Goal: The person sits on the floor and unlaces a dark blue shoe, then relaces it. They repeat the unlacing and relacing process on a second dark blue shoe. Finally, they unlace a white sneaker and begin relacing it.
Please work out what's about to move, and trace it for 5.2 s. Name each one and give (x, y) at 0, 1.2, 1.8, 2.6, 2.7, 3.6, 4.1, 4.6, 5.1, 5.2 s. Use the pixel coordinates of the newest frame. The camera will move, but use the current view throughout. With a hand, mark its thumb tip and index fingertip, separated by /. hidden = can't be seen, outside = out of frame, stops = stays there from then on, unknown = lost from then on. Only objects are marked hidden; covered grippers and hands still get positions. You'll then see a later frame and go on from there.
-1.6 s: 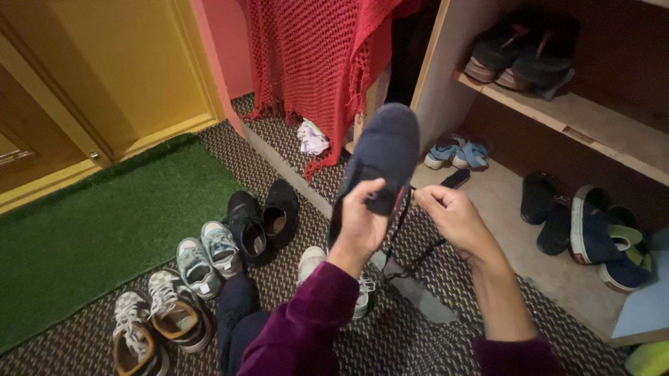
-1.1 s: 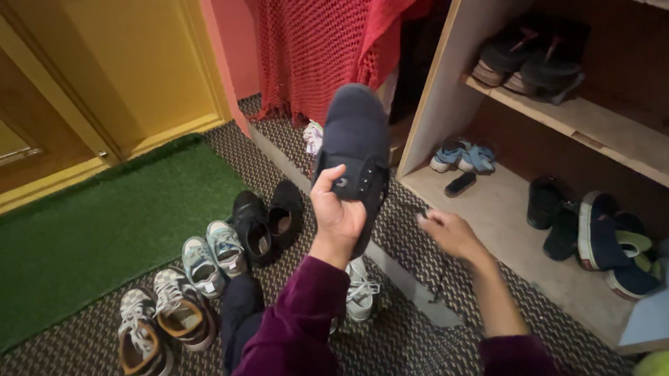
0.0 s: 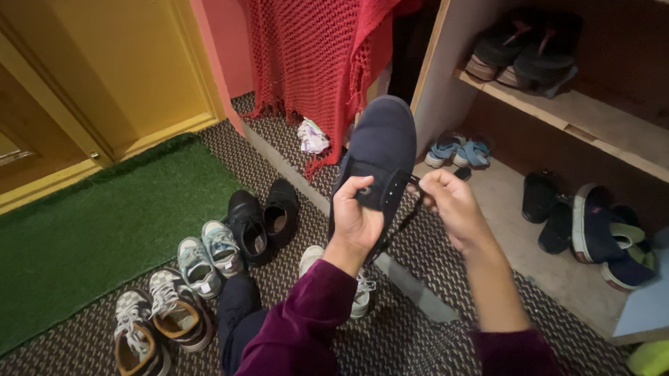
dark blue canvas shoe: (376, 167) (377, 168) (365, 158) (373, 158) (373, 159) (384, 168) (380, 170) (396, 196) (388, 183) (381, 180)
black shoelace: (412, 210) (399, 233) (401, 183) (405, 229) (404, 231) (425, 222) (451, 219) (425, 245) (425, 241) (437, 234)
left hand: (367, 178)/(379, 157) (369, 177)/(382, 158) (349, 170)/(367, 151) (353, 172)/(371, 149) (353, 171)/(374, 151) (398, 185)/(399, 174) (378, 177)/(382, 166) (385, 176)/(406, 173) (374, 172)/(391, 169) (364, 167)/(378, 160)
right hand: (423, 183)/(419, 186) (406, 204)/(412, 203) (405, 192)/(407, 191) (404, 234)/(409, 229) (413, 210)/(416, 205) (428, 193)/(417, 198) (456, 175)/(458, 196) (411, 174)/(405, 175) (411, 188)/(409, 181) (425, 187)/(424, 182)

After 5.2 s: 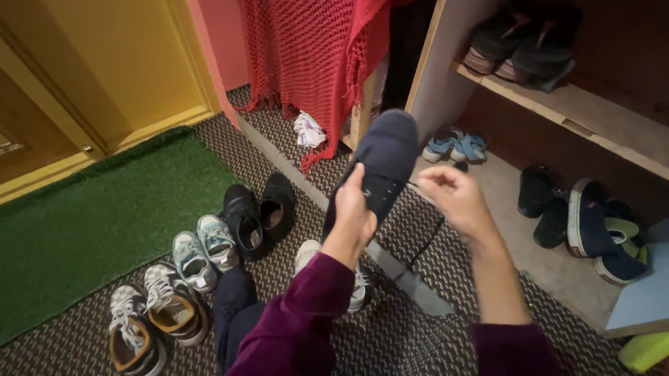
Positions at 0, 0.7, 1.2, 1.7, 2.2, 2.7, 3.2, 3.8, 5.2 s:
dark blue canvas shoe: (377, 175) (319, 172) (309, 175) (367, 178) (357, 173) (332, 165) (333, 165) (335, 161) (382, 183)
black shoelace: (434, 230) (457, 190) (506, 238) (410, 180) (398, 200) (412, 232) (444, 176) (369, 226) (387, 165)
left hand: (360, 162)/(375, 155) (320, 154)/(326, 154) (317, 157)/(319, 157) (395, 173)/(387, 159) (371, 171)/(363, 165) (349, 161)/(333, 156) (345, 157)/(338, 151) (337, 157)/(333, 154) (343, 166)/(383, 153)
right hand: (421, 183)/(421, 177) (502, 153)/(494, 168) (558, 128)/(543, 132) (421, 157)/(404, 154) (400, 180)/(394, 176) (410, 198)/(401, 198) (473, 179)/(472, 175) (370, 232)/(375, 229) (425, 135)/(417, 134)

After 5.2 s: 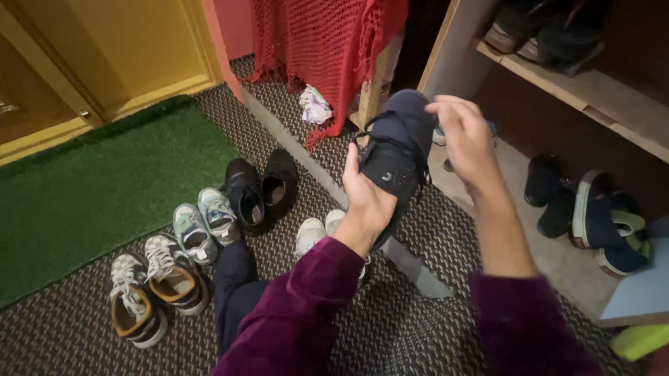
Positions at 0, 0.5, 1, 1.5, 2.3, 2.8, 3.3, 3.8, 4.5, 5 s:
dark blue canvas shoe: (393, 162) (357, 185) (307, 224) (271, 255) (270, 268) (276, 255) (280, 263) stops
dark blue canvas shoe: (235, 278) (235, 278) (235, 278) (235, 278) (235, 278) (226, 288) (215, 287) (241, 240) (317, 167) (355, 144)
black shoelace: (397, 144) (353, 168) (306, 212) (272, 245) (267, 259) (270, 247) (270, 247) hidden hidden hidden
black shoelace: hidden hidden hidden (215, 280) (215, 280) (215, 280) (211, 277) (240, 234) (321, 176) (351, 159)
left hand: (352, 143)/(395, 130) (327, 175)/(352, 164) (304, 223)/(314, 218) (265, 254)/(267, 252) (268, 268)/(267, 265) (227, 294)/(238, 302) (205, 284)/(222, 280) (248, 245)/(255, 247) (297, 181)/(334, 173) (315, 153)/(350, 131)
right hand: (443, 112)/(433, 111) (367, 210)/(377, 189) (315, 250)/(325, 220) (275, 272)/(287, 246) (277, 277)/(287, 273) (253, 287)/(263, 267) (228, 289)/(241, 263) (266, 250)/(272, 225) (362, 198)/(378, 167) (378, 191)/(411, 138)

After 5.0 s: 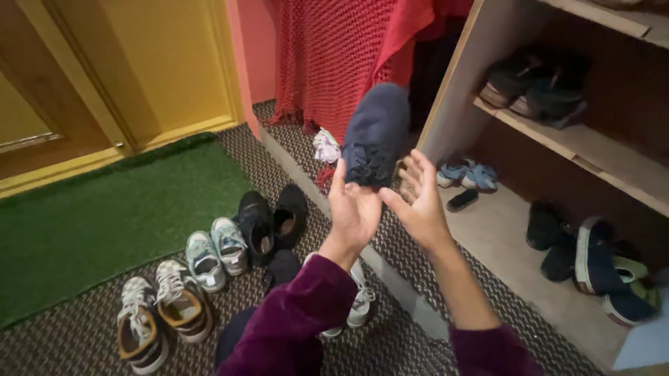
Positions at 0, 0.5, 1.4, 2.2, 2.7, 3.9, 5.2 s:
dark blue canvas shoe: (371, 151) (389, 162) (404, 182) (397, 179) (390, 187) (396, 178) (417, 183)
black shoelace: (367, 163) (384, 171) (414, 183) (407, 178) (401, 184) (405, 181) (431, 190)
left hand: (338, 159)/(367, 144) (342, 151)/(388, 138) (402, 169)/(422, 169) (386, 168)/(410, 170) (384, 170)/(407, 175) (389, 176)/(409, 164) (414, 188)/(437, 186)
right hand: (385, 194)/(414, 155) (432, 160)/(461, 137) (425, 180)/(425, 173) (398, 194)/(408, 187) (398, 194)/(401, 188) (408, 202)/(412, 188) (451, 192)/(445, 190)

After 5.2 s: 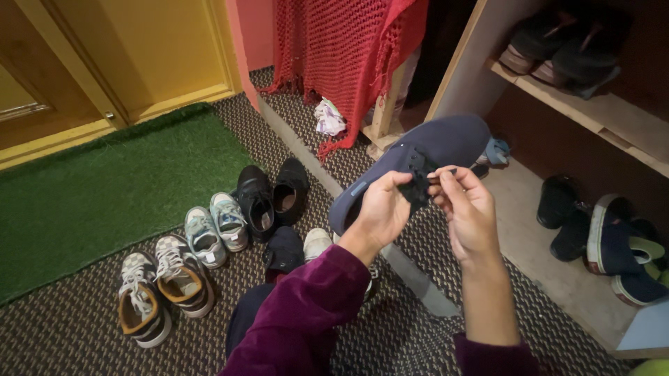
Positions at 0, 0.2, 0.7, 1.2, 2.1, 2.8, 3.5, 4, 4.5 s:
dark blue canvas shoe: (409, 169) (408, 169) (413, 169) (409, 169) (410, 174) (422, 180) (401, 178) (410, 177) (401, 173)
black shoelace: (423, 176) (422, 177) (431, 177) (420, 178) (430, 183) (484, 187) (416, 178) (430, 182) (442, 180)
left hand: (406, 174)/(431, 171) (409, 172)/(427, 171) (415, 183)/(427, 178) (414, 189)/(423, 180) (420, 198)/(423, 200) (427, 187)/(433, 199) (399, 165)/(422, 162) (411, 173)/(432, 168) (398, 166)/(420, 157)
right hand: (446, 177)/(440, 176) (442, 179)/(443, 174) (448, 175)/(465, 163) (436, 186)/(430, 181) (453, 179)/(447, 181) (560, 160)/(553, 162) (421, 193)/(429, 179) (460, 183)/(444, 184) (455, 187)/(456, 185)

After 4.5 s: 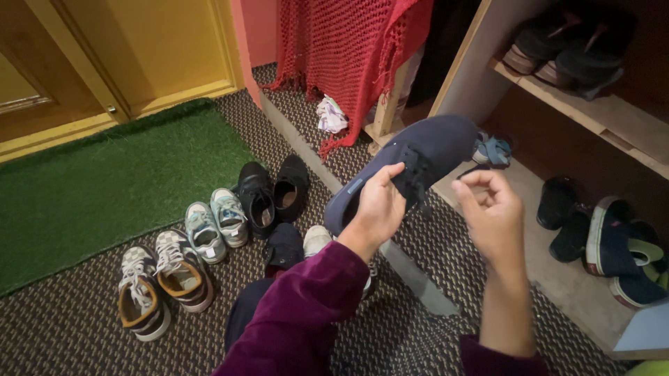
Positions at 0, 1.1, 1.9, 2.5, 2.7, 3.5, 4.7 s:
dark blue canvas shoe: (402, 170) (406, 174) (402, 180) (411, 181) (401, 181) (404, 179) (403, 176)
black shoelace: (444, 178) (471, 180) (422, 182) (437, 190) (473, 189) (400, 180) (414, 179)
left hand: (400, 163)/(422, 154) (405, 168)/(429, 158) (408, 175)/(431, 174) (406, 174)/(426, 179) (408, 180)/(423, 170) (378, 148)/(417, 157) (393, 167)/(427, 175)
right hand: (457, 185)/(458, 182) (576, 167)/(578, 165) (423, 188)/(429, 184) (461, 197)/(456, 211) (556, 191)/(544, 208) (414, 200)/(420, 187) (415, 192)/(422, 187)

